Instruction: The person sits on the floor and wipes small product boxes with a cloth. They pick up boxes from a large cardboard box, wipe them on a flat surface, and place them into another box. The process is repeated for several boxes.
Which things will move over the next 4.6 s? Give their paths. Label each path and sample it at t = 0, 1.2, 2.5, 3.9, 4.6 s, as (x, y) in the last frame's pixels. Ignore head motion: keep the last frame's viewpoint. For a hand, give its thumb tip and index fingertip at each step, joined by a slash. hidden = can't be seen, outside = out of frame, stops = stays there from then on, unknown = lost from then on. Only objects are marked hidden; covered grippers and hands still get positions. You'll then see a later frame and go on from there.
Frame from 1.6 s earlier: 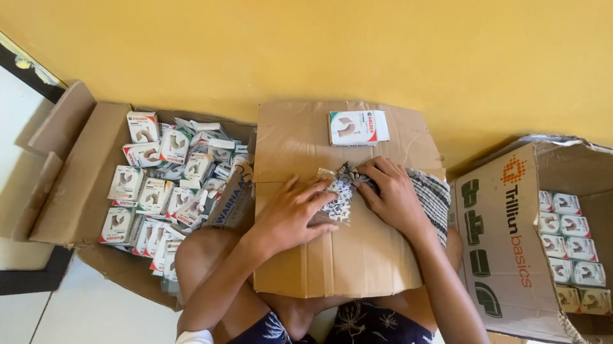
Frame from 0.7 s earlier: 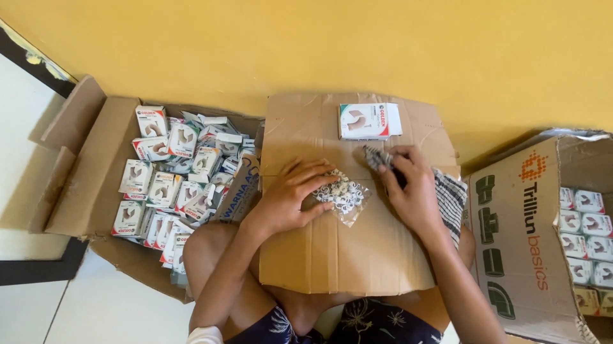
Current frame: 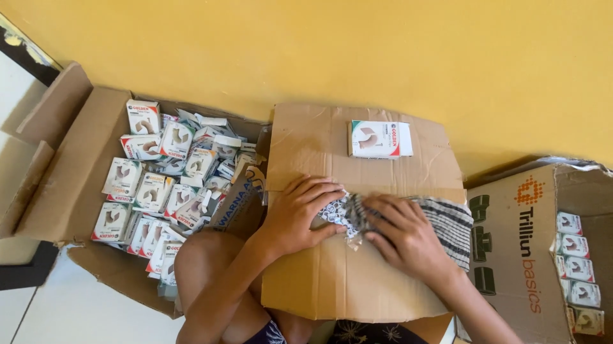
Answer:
black and white checked cloth: (429, 222) (404, 224) (431, 224) (434, 230) (427, 234)
clear plastic bag of white clips: (340, 215) (322, 216) (344, 215) (338, 219) (334, 219)
left hand: (344, 230)/(343, 196) (325, 230)/(335, 178) (337, 229)/(340, 181) (335, 221)/(339, 182) (334, 219)/(336, 183)
right hand: (363, 234)/(365, 220) (319, 246)/(323, 218) (365, 224)/(367, 206) (362, 224)/(366, 223) (356, 229)/(362, 230)

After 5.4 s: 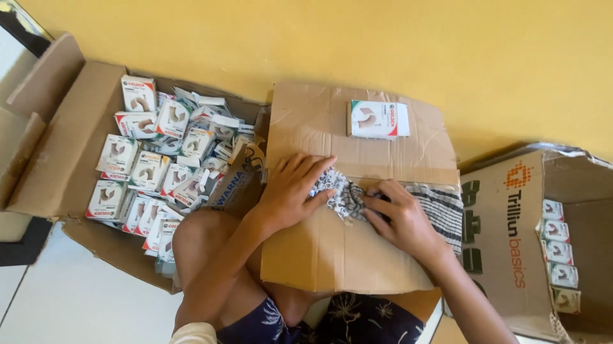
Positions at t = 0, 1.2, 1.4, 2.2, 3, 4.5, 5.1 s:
black and white checked cloth: (426, 205) (415, 182) stops
clear plastic bag of white clips: (336, 193) (344, 192) (350, 194) (451, 119) (440, 123) (410, 120) hidden
small white product box with red and green corners: (377, 119) (377, 119) (377, 119) (384, 111) (390, 111) (384, 120) (394, 127)
left hand: (332, 192)/(337, 159) (340, 197)/(330, 183) (351, 194)/(331, 186) (387, 137)/(383, 93) (390, 136)/(397, 91) (373, 126)/(400, 93) (382, 128)/(406, 101)
right hand: (363, 208)/(361, 205) (354, 245)/(358, 190) (358, 217)/(363, 188) (452, 125)/(465, 123) (437, 130)/(448, 118) (400, 139)/(409, 132) (404, 138)/(416, 137)

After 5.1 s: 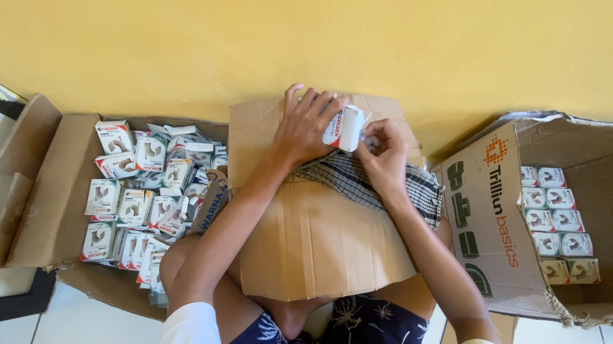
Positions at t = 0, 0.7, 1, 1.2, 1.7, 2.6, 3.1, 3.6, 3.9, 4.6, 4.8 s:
left hand: (333, 130)/(346, 101) (336, 140)/(342, 109) (335, 141)/(341, 111) (341, 143)/(346, 110) (355, 146)/(347, 102) (347, 134)/(329, 110) (349, 134)/(340, 111) (350, 133)/(341, 101) (350, 131)/(349, 104) (349, 126)/(350, 106) (339, 109)/(327, 92)
right hand: (354, 137)/(365, 134) (344, 143)/(356, 134) (348, 138)/(351, 135) (344, 142)/(343, 142) (355, 139)/(333, 138) (355, 135)/(358, 121) (375, 123)/(389, 102) (369, 123)/(364, 117) (362, 126)/(359, 119) (337, 140)/(348, 100) (343, 127)/(354, 93)

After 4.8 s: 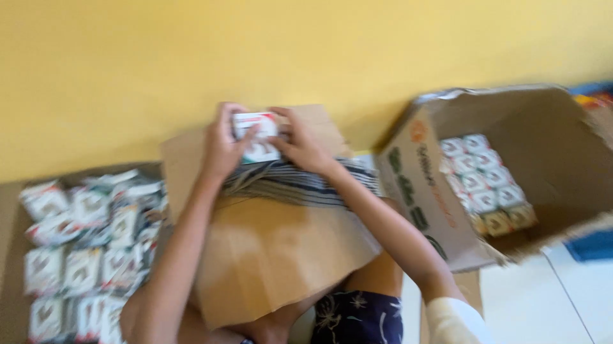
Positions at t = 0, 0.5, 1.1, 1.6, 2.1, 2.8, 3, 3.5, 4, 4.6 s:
small white product box with red and green corners: (257, 136) (374, 111) (529, 189) (535, 190) (493, 158) (436, 188) (426, 191) (416, 191) (414, 194) (420, 193)
left hand: (258, 124)/(243, 111) (382, 93)/(361, 80) (550, 184)/(534, 167) (546, 183)/(523, 167) (496, 151)/(483, 149) (443, 178)/(433, 176) (430, 180)/(423, 178) (423, 181)/(413, 181) (442, 181)/(418, 185) (447, 179)/(419, 183)
right hand: (267, 139)/(269, 107) (392, 124)/(405, 87) (533, 201)/(562, 179) (542, 199)/(556, 187) (505, 159)/(512, 156) (439, 188)/(437, 190) (433, 190)/(432, 194) (423, 192)/(432, 194) (424, 193)/(428, 200) (430, 187)/(429, 195)

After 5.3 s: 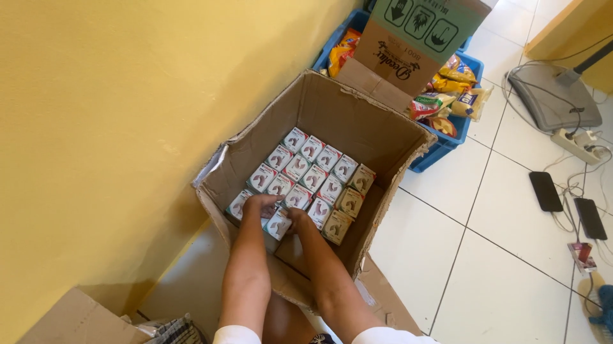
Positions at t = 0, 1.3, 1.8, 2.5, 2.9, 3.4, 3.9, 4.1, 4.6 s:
left hand: (284, 194)/(273, 207) outside outside outside outside outside outside outside outside
right hand: (284, 210)/(283, 219) outside outside outside outside outside outside outside outside

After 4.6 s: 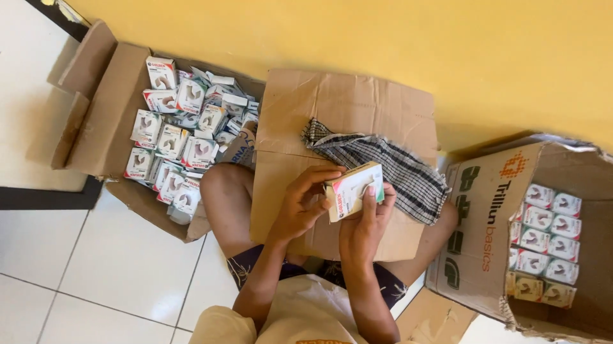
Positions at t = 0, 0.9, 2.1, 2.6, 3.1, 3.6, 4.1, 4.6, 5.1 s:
black and white checked cloth: (383, 164) (383, 164) (383, 164) (383, 164) (381, 166) (393, 186) (392, 190) (392, 193) (398, 197)
small yellowed product box with red and green corners: (354, 191) (343, 182) (348, 178) (340, 183) (315, 185) (327, 178) stops
left hand: (332, 205)/(340, 173) (325, 203)/(336, 158) (319, 186)/(318, 166) (322, 201)/(318, 161) (324, 224)/(319, 157) (334, 206)/(322, 141) (332, 204)/(317, 143) stops
right hand: (373, 191)/(380, 188) (360, 184)/(368, 182) (359, 184)/(375, 189) (353, 186)/(368, 186) (355, 165)/(360, 152) (339, 190)/(339, 180) (335, 197)/(332, 177) (338, 211)/(332, 186) (333, 199)/(339, 181)

